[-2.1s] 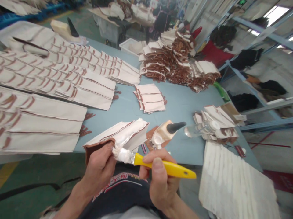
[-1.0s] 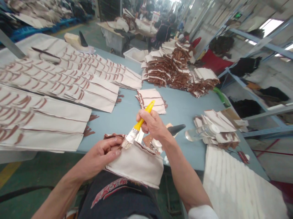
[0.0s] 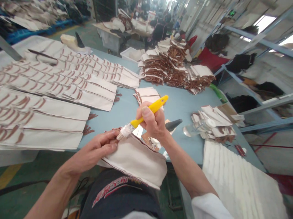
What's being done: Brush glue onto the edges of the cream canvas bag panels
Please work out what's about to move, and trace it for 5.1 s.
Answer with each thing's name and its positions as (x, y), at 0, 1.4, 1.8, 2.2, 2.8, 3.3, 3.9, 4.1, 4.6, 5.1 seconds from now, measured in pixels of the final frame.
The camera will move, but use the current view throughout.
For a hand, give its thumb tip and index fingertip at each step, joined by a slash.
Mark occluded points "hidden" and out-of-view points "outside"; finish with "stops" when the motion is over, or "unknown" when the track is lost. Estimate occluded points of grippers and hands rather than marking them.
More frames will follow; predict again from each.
yellow-handled glue brush: (142, 119) (151, 142) (139, 129) (147, 140) (146, 142) (137, 152) (155, 170) (151, 170) (144, 162) (145, 127)
cream canvas bag panel with brown trim: (135, 159) (124, 146) (119, 154) (131, 151) (114, 145) (116, 139) (111, 138) (113, 134) (117, 137) (126, 150)
left hand: (122, 144)/(129, 139) (116, 145)/(121, 138) (120, 157)/(126, 158) (114, 142)/(124, 153) (119, 141)/(115, 153) (114, 142)/(114, 151) (111, 146)/(110, 159) (111, 147)/(109, 160) (114, 147)/(114, 154) (123, 144)/(125, 146)
right hand: (142, 105)/(137, 120) (146, 142)/(140, 143) (137, 127)/(131, 125) (145, 145)/(138, 137) (149, 144)/(139, 141) (137, 154)/(129, 149) (143, 174)/(132, 169) (145, 164)/(134, 165) (140, 152)/(132, 155) (148, 120)/(140, 129)

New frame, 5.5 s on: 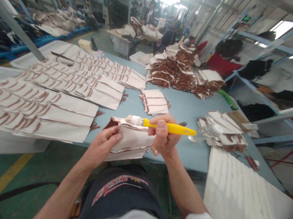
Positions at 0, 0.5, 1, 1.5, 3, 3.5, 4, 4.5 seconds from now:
yellow-handled glue brush: (160, 127) (162, 124) (138, 119) (149, 121) (156, 133) (165, 129) (152, 133) (157, 136)
cream canvas bag panel with brown trim: (130, 140) (131, 145) (130, 142) (128, 142) (122, 139) (126, 141) (124, 140) (128, 140)
left hand: (126, 136)/(127, 137) (122, 139)/(125, 144) (121, 150)/(127, 153) (128, 140)/(130, 147) (119, 145)/(120, 154) (116, 146)/(119, 150) (116, 145)/(121, 150) (120, 137)/(122, 135)
right hand: (153, 123)/(146, 126) (162, 121)/(153, 122) (139, 116)/(134, 117) (154, 119)/(145, 120) (155, 122)/(151, 132) (165, 116)/(159, 128) (154, 119)/(147, 132) (159, 124)/(150, 134)

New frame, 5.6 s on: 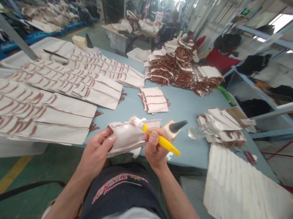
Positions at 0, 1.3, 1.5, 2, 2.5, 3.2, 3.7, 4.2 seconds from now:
yellow-handled glue brush: (154, 136) (152, 149) (134, 149) (152, 138) (158, 126) (135, 130) (163, 126) (147, 127)
cream canvas bag panel with brown trim: (128, 137) (130, 146) (128, 139) (127, 135) (83, 107) (74, 123) (77, 140) hidden
left hand: (119, 135)/(123, 131) (118, 143)/(119, 148) (117, 142)/(111, 153) (117, 130)/(123, 134) (72, 120)/(78, 124) (74, 130)/(69, 136) (51, 111)/(53, 122) unknown
right hand: (152, 134)/(145, 133) (150, 145)/(141, 146) (135, 148)/(126, 147) (153, 135)/(143, 137) (159, 119)/(155, 124) (135, 123)/(134, 128) (162, 119)/(162, 124) (146, 119)/(147, 126)

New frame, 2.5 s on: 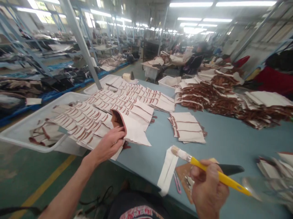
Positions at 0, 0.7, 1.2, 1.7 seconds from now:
yellow-handled glue brush: (208, 170) (174, 163) (212, 168) (187, 162)
cream canvas bag panel with brown trim: (130, 130) (118, 139) (122, 159) hidden
left hand: (122, 140)/(125, 143) (117, 145)/(112, 149) (112, 131)/(110, 138) unknown
right hand: (211, 162)/(201, 164) (176, 156)/(172, 160) (211, 160)/(209, 164) (188, 154)/(187, 161)

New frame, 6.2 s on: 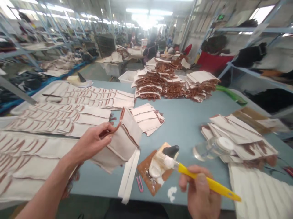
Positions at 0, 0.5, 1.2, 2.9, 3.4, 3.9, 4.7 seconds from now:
yellow-handled glue brush: (195, 177) (116, 149) (85, 204) (165, 173) (165, 178) (167, 180) (160, 192)
cream canvas bag panel with brown trim: (120, 141) (94, 204) outside (110, 210) (111, 213) (113, 215) outside
right hand: (198, 171)/(189, 170) (113, 145)/(110, 147) (78, 204)/(80, 192) (161, 169)/(159, 174) (164, 173)/(162, 173) (165, 175)/(163, 177) (159, 193)/(153, 187)

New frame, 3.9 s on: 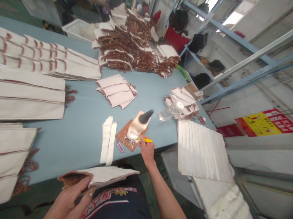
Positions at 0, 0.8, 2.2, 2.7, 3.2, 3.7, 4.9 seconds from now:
yellow-handled glue brush: (143, 139) (138, 148) (153, 147) (132, 207) outside (135, 195) (106, 211)
cream canvas bag panel with brown trim: (101, 176) (101, 182) (104, 189) (82, 190) (76, 206) (85, 205) (91, 206)
left hand: (92, 186)/(96, 179) (95, 194)/(100, 186) (79, 194)/(91, 183) (50, 208)/(72, 183) outside/(52, 187) (42, 217)/(66, 176) outside/(69, 185)
right hand: (141, 136)/(140, 138) (138, 149)/(133, 147) (156, 142)/(153, 144) (149, 196)/(129, 199) unknown

